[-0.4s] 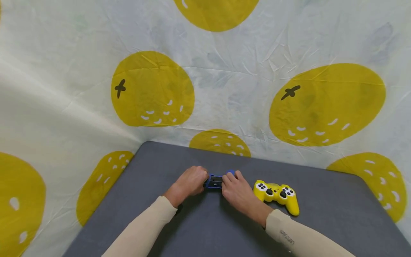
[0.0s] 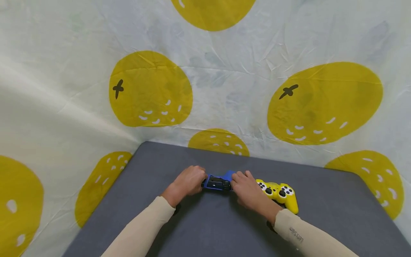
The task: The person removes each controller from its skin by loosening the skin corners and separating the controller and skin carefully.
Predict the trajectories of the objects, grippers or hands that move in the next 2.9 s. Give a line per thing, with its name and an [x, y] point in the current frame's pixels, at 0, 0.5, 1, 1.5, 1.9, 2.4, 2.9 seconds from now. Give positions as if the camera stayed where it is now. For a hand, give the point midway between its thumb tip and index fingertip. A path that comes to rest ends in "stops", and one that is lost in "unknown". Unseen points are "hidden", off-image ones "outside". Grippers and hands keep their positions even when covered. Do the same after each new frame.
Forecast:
left hand: [205, 184] [206, 185] [213, 186] [213, 183] [219, 181] [217, 183] [214, 182]
right hand: [239, 190] [229, 186] stops

